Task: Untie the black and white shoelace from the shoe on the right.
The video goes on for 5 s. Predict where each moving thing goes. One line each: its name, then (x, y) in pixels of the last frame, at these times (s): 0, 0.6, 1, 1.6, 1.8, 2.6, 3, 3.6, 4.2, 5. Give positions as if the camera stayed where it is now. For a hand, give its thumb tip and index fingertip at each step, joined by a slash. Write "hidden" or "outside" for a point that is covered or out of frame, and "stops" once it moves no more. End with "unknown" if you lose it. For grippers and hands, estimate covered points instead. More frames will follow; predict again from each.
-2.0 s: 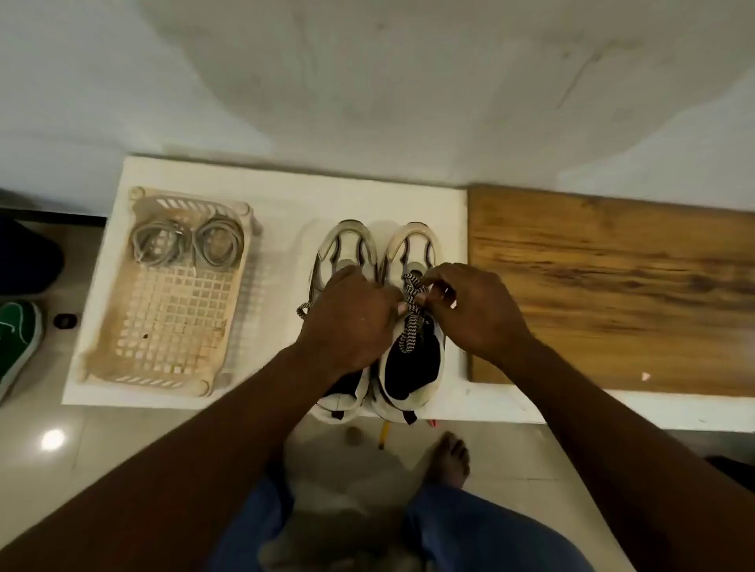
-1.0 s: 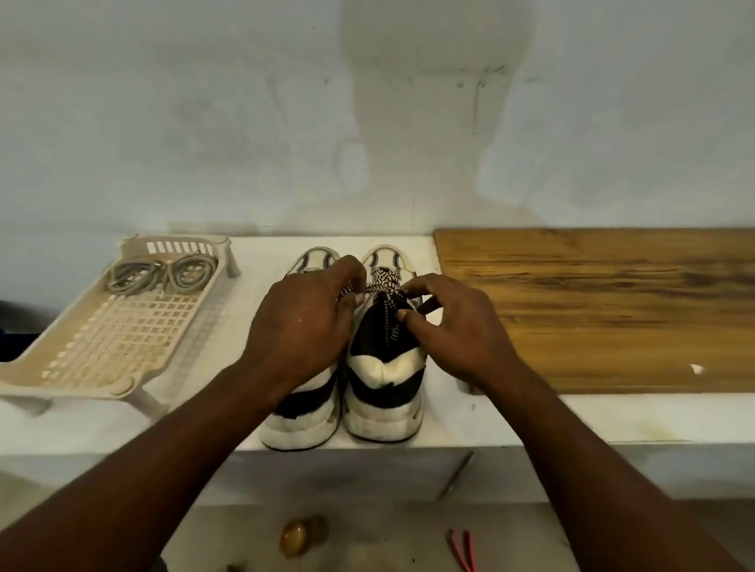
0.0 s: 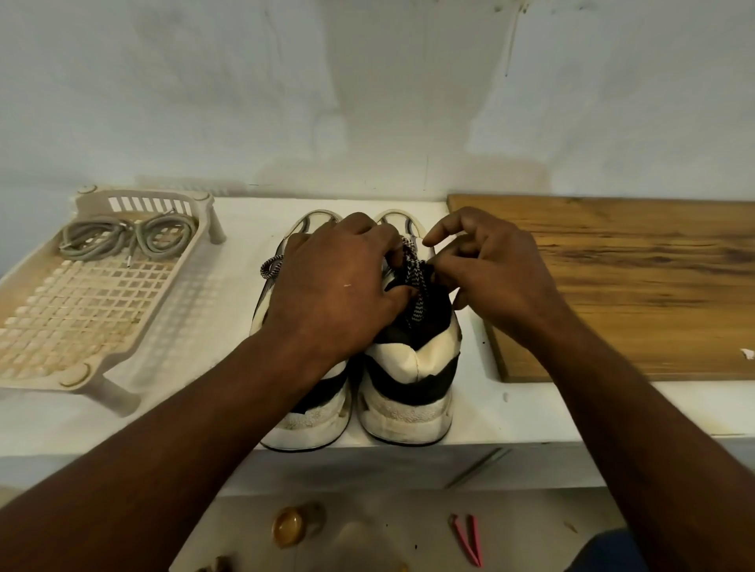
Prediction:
black and white shoelace: (412, 274) (405, 266) (403, 257) (407, 246) (407, 248) (402, 248) (403, 251) (408, 251) (412, 248) (422, 258)
left hand: (418, 281)/(398, 254) (401, 267)/(396, 252) (403, 267)/(396, 265) (400, 267)/(396, 266) (427, 275)/(395, 263) (383, 250)/(382, 249) (394, 249)/(399, 245) (365, 215)/(374, 224) (401, 239)/(397, 242) (412, 246)/(407, 250)
right hand: (441, 266)/(430, 245) (416, 288)/(416, 257) (410, 287)/(423, 259) (432, 249)/(427, 241) (436, 255)/(430, 242) (409, 242)/(413, 239) (412, 240)/(414, 230) (490, 213)/(476, 207) (470, 230)/(481, 221) (440, 251)/(435, 261)

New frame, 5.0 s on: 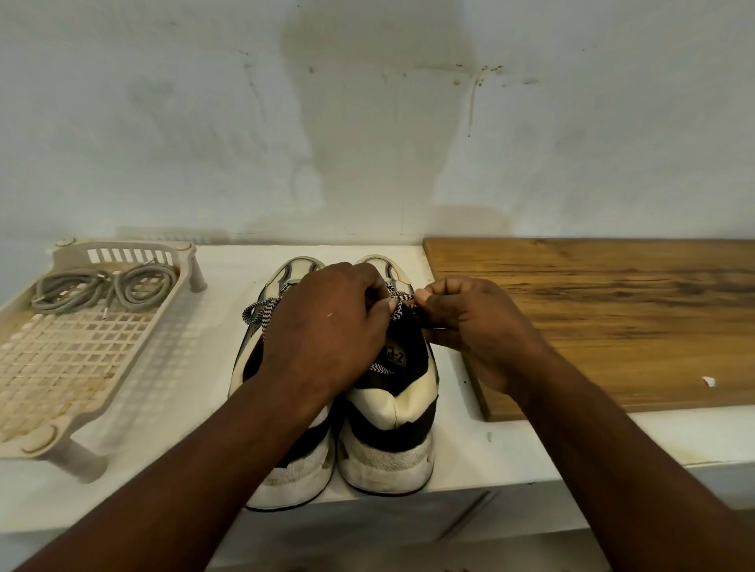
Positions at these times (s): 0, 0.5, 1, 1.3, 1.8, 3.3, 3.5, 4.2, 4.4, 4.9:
white and black sneaker: (388, 377) (388, 377) (388, 377) (388, 377) (392, 384) (430, 385) (428, 383) (420, 371) (421, 373) (392, 387)
black and white shoelace: (401, 302) (396, 293) (408, 292) (390, 296) (399, 307) (453, 309) (444, 310) (400, 304) (387, 306) (391, 297)
left hand: (391, 291)/(387, 295) (382, 294)/(392, 279) (369, 266)/(385, 274) (309, 249)/(293, 206) (402, 317)/(409, 290) (448, 303)/(415, 346) (442, 304)/(417, 345) (397, 281)/(359, 318) (416, 325)/(387, 296) (380, 308)/(368, 303)
right hand: (418, 294)/(414, 304) (416, 265)/(420, 264) (529, 231)/(526, 259) (498, 264)/(502, 266) (394, 343)/(409, 299) (440, 309)/(453, 291) (438, 306)/(453, 289) (433, 298)/(448, 286) (432, 300)/(436, 273) (394, 322)/(402, 310)

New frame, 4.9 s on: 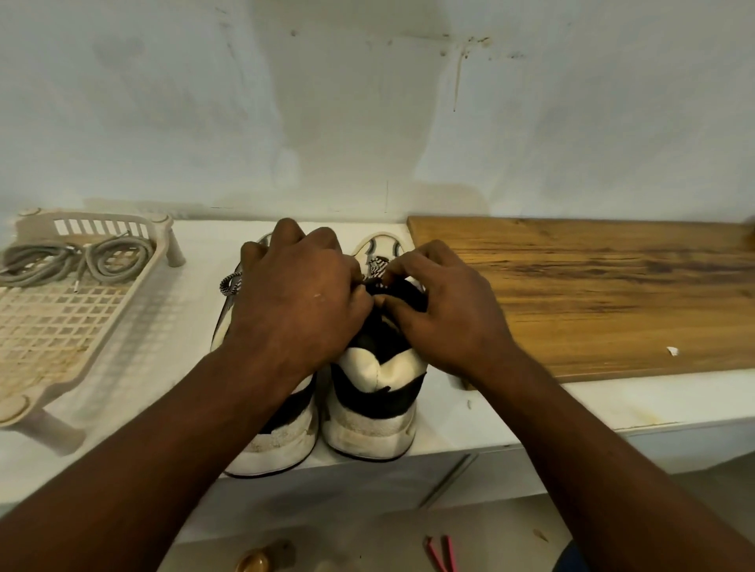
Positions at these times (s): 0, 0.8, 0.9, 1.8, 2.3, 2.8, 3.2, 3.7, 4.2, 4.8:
white and black sneaker: (376, 356) (366, 356) (370, 355) (368, 354) (364, 354) (370, 354) (370, 354) (376, 357) (390, 364) (389, 357)
black and white shoelace: (376, 269) (397, 280) (378, 273) (388, 272) (396, 277) (397, 276) (408, 275) (404, 278) (394, 273) (394, 269)
left hand: (365, 278)/(352, 275) (361, 276)/(360, 264) (359, 275)/(361, 263) (364, 274)/(363, 262) (361, 275)/(359, 266) (360, 275)/(356, 269) (361, 275)/(355, 274) (364, 280)/(381, 255) (360, 312)/(380, 301) (403, 279)/(377, 315)
right hand: (379, 294)/(387, 282) (377, 286)/(386, 281) (386, 272)/(390, 275) (398, 248)/(408, 260) (379, 285)/(382, 272) (425, 238)/(431, 236) (429, 231)/(422, 249) (411, 252)/(441, 233) (406, 272)/(418, 260) (412, 266)/(419, 271)

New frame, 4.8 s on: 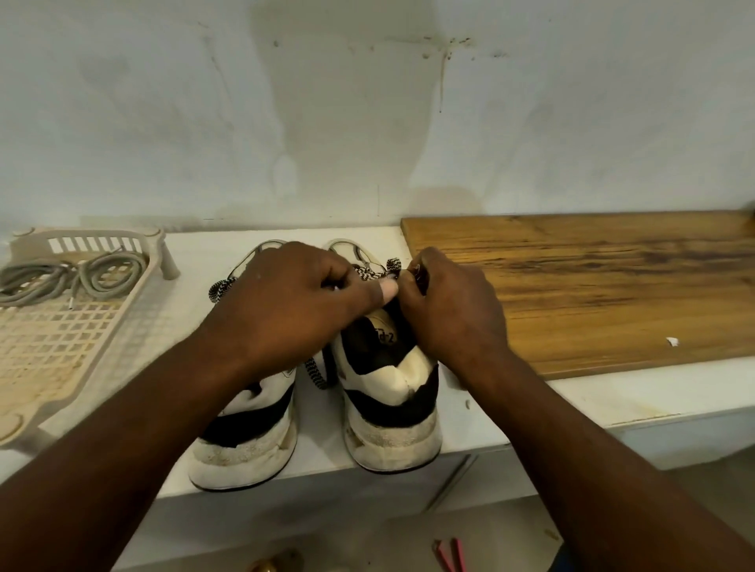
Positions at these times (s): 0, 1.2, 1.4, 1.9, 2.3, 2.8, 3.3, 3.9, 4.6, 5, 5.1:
white and black sneaker: (382, 360) (369, 368) (368, 368) (361, 369) (361, 369) (362, 369) (362, 371) (364, 370) (402, 367) stops
black and white shoelace: (380, 271) (362, 281) (363, 283) (395, 284) (379, 281) (368, 276) (363, 280) (384, 282) (374, 293) (389, 286) (359, 283)
left hand: (389, 281)/(366, 318) (365, 299)/(352, 288) (362, 292)/(345, 291) (349, 283)/(345, 280) (352, 282)/(349, 276) (351, 282)/(348, 277) (352, 283)/(348, 279) (351, 284)/(360, 251) (372, 316)/(374, 299) (396, 258)/(367, 291) (379, 238)/(354, 282)
right hand: (402, 267)/(410, 272) (390, 286)/(370, 277) (366, 300)/(366, 295) (361, 286)/(371, 281) (389, 248)/(402, 255) (382, 254)/(382, 265) (374, 267)/(379, 283) (420, 252)/(433, 248) (402, 282)/(410, 275) stops

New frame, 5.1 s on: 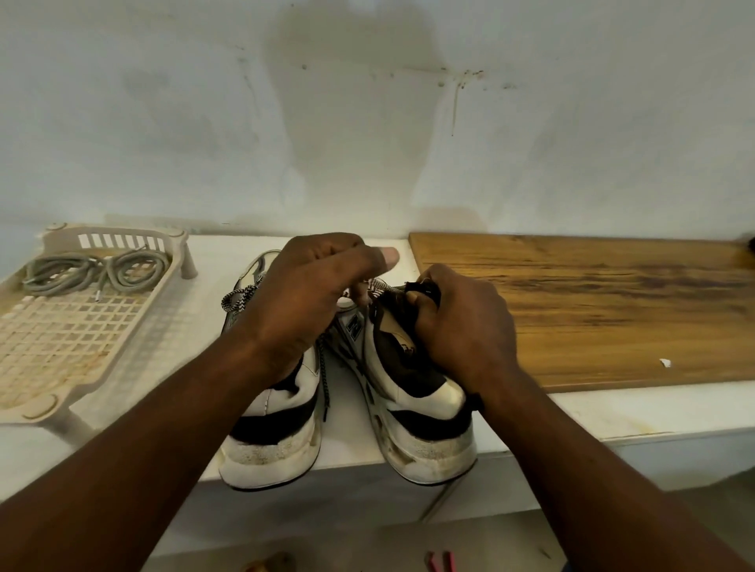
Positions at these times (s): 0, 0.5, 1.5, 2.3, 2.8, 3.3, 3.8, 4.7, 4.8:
white and black sneaker: (405, 374) (407, 373) (405, 376) (361, 379) stops
black and white shoelace: (375, 289) (377, 290) (364, 292) (370, 290) (387, 282) (388, 289) (365, 289) (415, 291) (422, 294)
left hand: (397, 249)/(370, 288) (397, 292)/(366, 317) (360, 269)/(354, 295) (343, 301)/(354, 302) (348, 296)/(354, 287) (355, 303)/(352, 292) (350, 300)/(357, 286) (353, 301)/(353, 293) (353, 302)/(352, 295)
right hand: (413, 286)/(422, 285) (409, 286)/(417, 288) (410, 286)/(404, 274) (368, 308)/(369, 294) (392, 290)/(401, 276) (392, 263)/(395, 281) (374, 286)/(384, 302) (447, 230)/(438, 251) (464, 226)/(461, 248)

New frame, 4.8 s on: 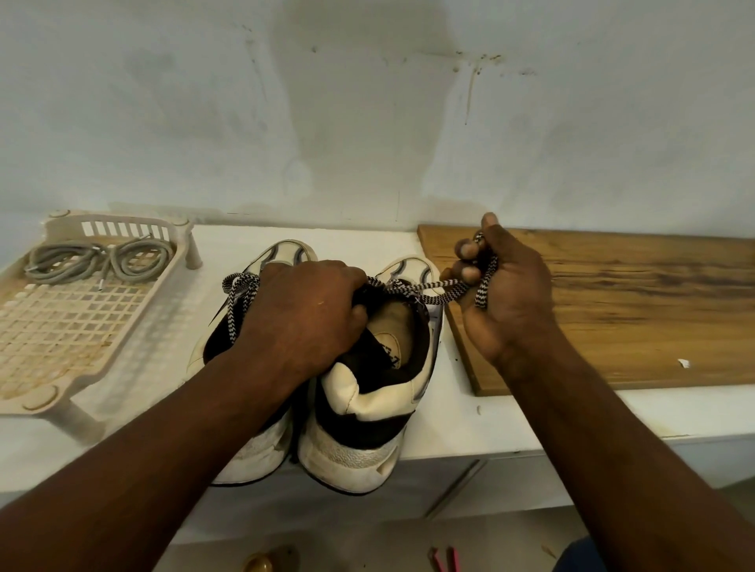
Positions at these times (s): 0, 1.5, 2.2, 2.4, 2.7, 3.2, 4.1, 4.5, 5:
white and black sneaker: (372, 375) (436, 393) (433, 385) (433, 387) (433, 382) (428, 373) (422, 373) (389, 375) (385, 376)
black and white shoelace: (434, 289) (340, 418) (330, 415) (327, 422) (327, 421) (327, 416) (385, 294) (389, 289) (395, 292)
left hand: (362, 295)/(361, 289) (397, 323)/(390, 312) (413, 283)/(371, 317) (422, 281)/(388, 318) (413, 300)/(387, 332) (377, 298)/(336, 312) (405, 308)/(381, 316) (366, 294)/(372, 286) (363, 296)/(375, 288)
right hand: (480, 219)/(477, 242) (421, 299)/(429, 288) (424, 290)/(430, 286) (423, 289)/(429, 283) (420, 289)/(427, 282) (419, 285)/(426, 279) (427, 287)/(408, 262) (408, 298)/(397, 292) (401, 283)/(411, 284)

